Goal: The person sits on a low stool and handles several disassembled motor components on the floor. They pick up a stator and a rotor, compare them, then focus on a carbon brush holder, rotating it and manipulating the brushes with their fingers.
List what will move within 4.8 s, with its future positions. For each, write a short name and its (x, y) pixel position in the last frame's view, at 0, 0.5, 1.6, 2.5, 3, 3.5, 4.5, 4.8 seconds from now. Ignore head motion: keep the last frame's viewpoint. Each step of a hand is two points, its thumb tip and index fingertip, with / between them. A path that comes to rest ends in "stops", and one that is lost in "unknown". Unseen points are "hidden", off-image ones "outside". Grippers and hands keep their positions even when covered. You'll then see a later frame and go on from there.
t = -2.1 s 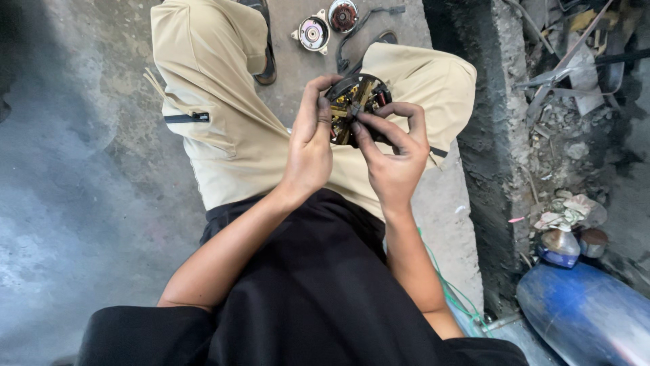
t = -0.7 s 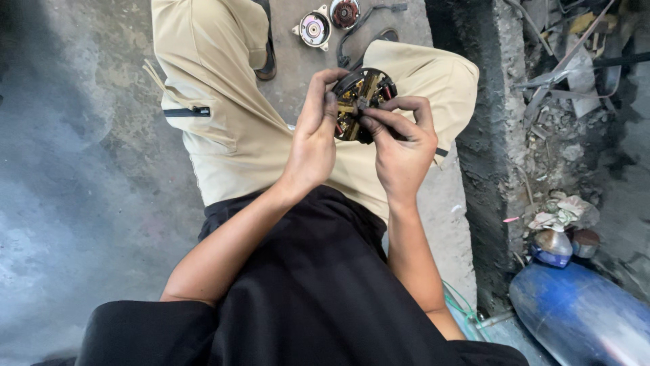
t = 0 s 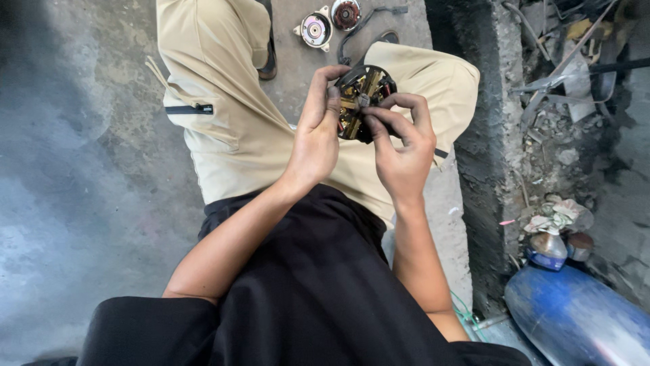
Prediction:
round black carbon brush holder: (361, 104) (350, 106) (325, 102) (332, 131) (334, 137) (328, 140) (334, 135) (325, 129)
left hand: (334, 93)/(345, 75) (308, 105)/(326, 78) (288, 133)/(314, 98) (305, 162)/(318, 114) (304, 167)/(324, 118) (299, 167)/(309, 123) (304, 169)/(312, 118) (294, 155)/(298, 103)
right hand: (367, 120)/(368, 109) (341, 142)/(357, 119) (318, 139)/(338, 123) (339, 145)/(344, 115) (349, 153)/(349, 94) (333, 154)/(342, 100) (344, 142)/(366, 102) (339, 141)/(357, 94)

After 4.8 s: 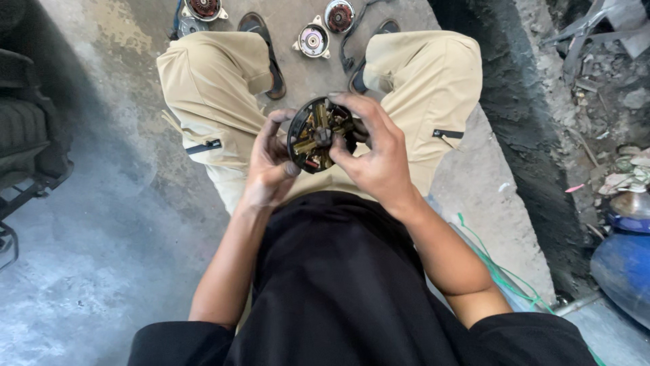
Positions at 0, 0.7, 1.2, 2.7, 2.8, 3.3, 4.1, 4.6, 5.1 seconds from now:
round black carbon brush holder: (321, 134) (320, 128) (315, 121) (306, 152) (304, 152) (297, 142) (304, 129) stops
left hand: (296, 165)/(294, 116) (300, 158)/(284, 120) (295, 154)/(284, 119) (303, 197)/(302, 146) (302, 196)/(301, 147) (284, 184)/(288, 145) (286, 171)/(297, 138) (286, 168)/(299, 137) (288, 165)/(303, 134)
right hand: (337, 143)/(340, 95) (334, 147)/(332, 132) (329, 158)/(326, 131) (323, 188)/(326, 159) (322, 188)/(324, 159) (323, 177)/(319, 153) (327, 163)/(342, 139) (322, 165)/(335, 132) (336, 149)/(345, 99)

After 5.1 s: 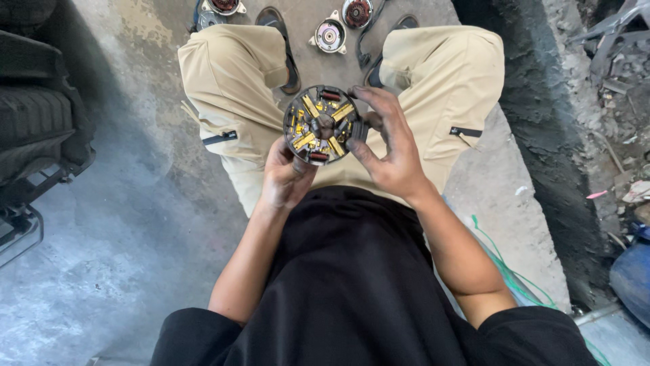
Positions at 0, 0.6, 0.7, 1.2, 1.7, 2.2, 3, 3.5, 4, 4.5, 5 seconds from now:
round black carbon brush holder: (322, 124) (320, 121) (321, 122) (328, 124) (327, 124) (329, 120) (324, 121) (324, 124) (308, 114) (319, 126) (327, 135)
left hand: (300, 159)/(316, 129) (298, 157)/(313, 128) (300, 157)/(314, 127) (315, 159)/(322, 128) (313, 157)/(322, 129) (315, 152)/(323, 123) (309, 156)/(317, 126) (310, 157)/(317, 128) (298, 148)/(307, 122) (305, 162)/(314, 130) (317, 167)/(320, 133)
right hand: (349, 144)/(360, 94) (365, 130)/(374, 89) (365, 128)/(373, 88) (359, 128)/(354, 91) (358, 128)/(352, 94) (355, 129)/(354, 91) (352, 131)/(351, 94) (350, 134)/(350, 96) (363, 125)/(360, 94) (358, 122)/(360, 86) (340, 142)/(339, 96)

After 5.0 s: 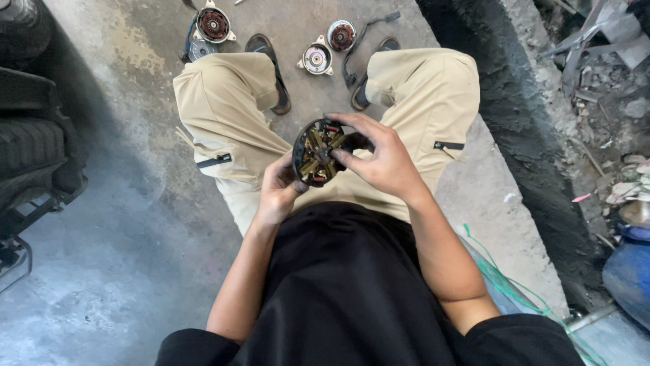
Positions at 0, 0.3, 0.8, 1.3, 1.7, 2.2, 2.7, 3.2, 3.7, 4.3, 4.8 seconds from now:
left hand: (312, 184)/(313, 151) (304, 187)/(309, 153) (304, 190)/(309, 158) (315, 199)/(318, 164) (318, 201)/(322, 167) (303, 196)/(309, 161) (296, 192)/(304, 161) (308, 195)/(313, 158) (296, 183)/(312, 160) (311, 191)/(320, 163) (304, 191)/(317, 166)
right hand: (333, 159)/(330, 116) (331, 156)/(328, 117) (328, 163)/(326, 122) (330, 167)/(319, 112) (332, 168)/(324, 114) (333, 164)/(330, 126) (350, 162)/(355, 136) (338, 162)/(347, 150) (347, 158)/(349, 134) (352, 162)/(353, 146) (356, 163)/(362, 144)

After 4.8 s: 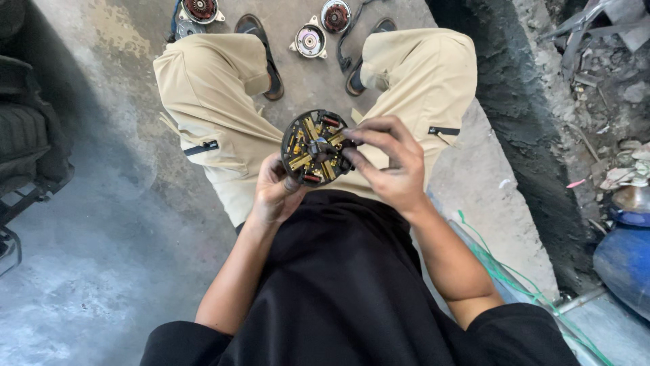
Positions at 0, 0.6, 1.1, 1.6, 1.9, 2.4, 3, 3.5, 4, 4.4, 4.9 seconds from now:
round black carbon brush holder: (317, 147) (320, 152) (324, 148) (324, 143) (325, 145) (324, 146) (321, 160) (322, 160) (318, 158) (325, 173) (334, 170)
left hand: (294, 180)/(308, 154) (300, 183)/(315, 156) (304, 179)/(319, 150) (300, 173)/(318, 147) (304, 174)/(320, 146) (301, 176)/(318, 149) (301, 194)/(312, 166) (309, 197)/(316, 167) (305, 196)/(311, 164) (289, 201)/(313, 172) (308, 198)/(327, 169)
right hand: (348, 151)/(353, 131) (346, 155)/(349, 139) (352, 146)/(353, 133) (344, 158)/(346, 138) (348, 152)/(344, 130) (343, 160)/(347, 150) (339, 173)/(348, 159) (344, 168)/(349, 153) (339, 169)/(345, 149) (350, 194)/(336, 170) (359, 185)/(349, 170)

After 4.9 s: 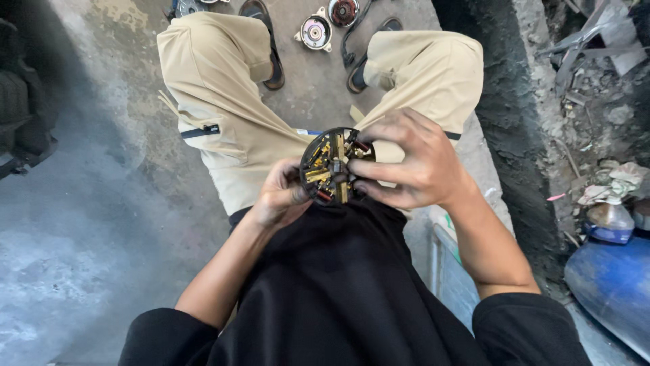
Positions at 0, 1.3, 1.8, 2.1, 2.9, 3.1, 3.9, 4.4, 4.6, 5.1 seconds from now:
round black carbon brush holder: (337, 167) (333, 155) (333, 159) (332, 158) (328, 153) (332, 143) (346, 169) (356, 180) (354, 180) (351, 160)
left hand: (308, 193)/(328, 165) (326, 196)/(332, 161) (325, 198)/(328, 163) (328, 198)/(328, 169) (309, 192)/(320, 159) (313, 176)/(325, 150) (320, 185)/(339, 164) (325, 192)/(347, 176) (321, 192)/(346, 173) (319, 179)/(340, 160)
right hand: (362, 184)/(354, 168) (349, 160)/(352, 140) (347, 159)/(361, 149) (345, 157)/(360, 151) (344, 151)/(353, 119) (346, 144)/(355, 108) (353, 176)/(324, 134) (364, 186)/(330, 149) (366, 180)/(332, 145) (359, 174)/(330, 128)

